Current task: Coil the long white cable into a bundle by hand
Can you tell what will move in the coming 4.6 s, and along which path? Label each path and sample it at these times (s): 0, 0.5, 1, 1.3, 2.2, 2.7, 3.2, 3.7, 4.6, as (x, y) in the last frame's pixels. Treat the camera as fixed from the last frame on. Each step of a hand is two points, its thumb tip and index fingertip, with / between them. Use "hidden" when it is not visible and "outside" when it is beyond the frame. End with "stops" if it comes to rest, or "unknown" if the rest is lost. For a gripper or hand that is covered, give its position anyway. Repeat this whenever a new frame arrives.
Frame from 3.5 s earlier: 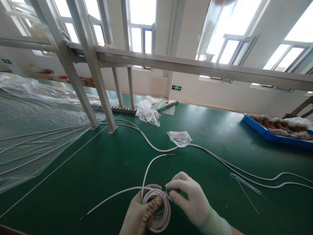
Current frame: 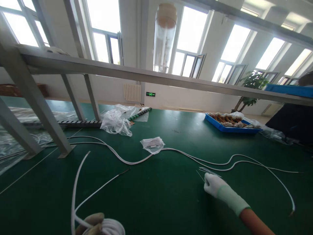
thin white twist tie: (201, 177) (134, 222) outside outside (105, 225) (108, 221) outside hidden hidden
right hand: (204, 186)/(203, 186) (156, 212)/(149, 217) (137, 225)/(133, 228) outside/(127, 212) (130, 225)/(123, 225) (130, 212)/(126, 226) (133, 225)/(129, 231) (135, 234)/outside outside

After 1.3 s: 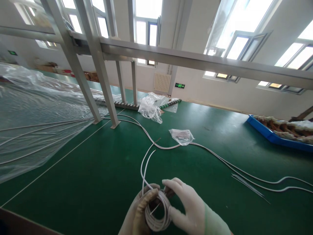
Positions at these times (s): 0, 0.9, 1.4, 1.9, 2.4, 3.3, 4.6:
thin white twist tie: (157, 206) (168, 187) (168, 185) (163, 195) hidden hidden hidden
left hand: (154, 189)/(157, 189) (159, 190)/(162, 191) (165, 198)/(162, 193) (158, 199)/(158, 198) (165, 211)/(162, 197) (169, 219)/(162, 184) (166, 211)/(160, 181)
right hand: (169, 210)/(161, 185) (165, 197)/(157, 193) (164, 186)/(159, 195) (167, 197)/(164, 201) (167, 205)/(169, 208) (166, 208)/(168, 209) (166, 201)/(170, 207)

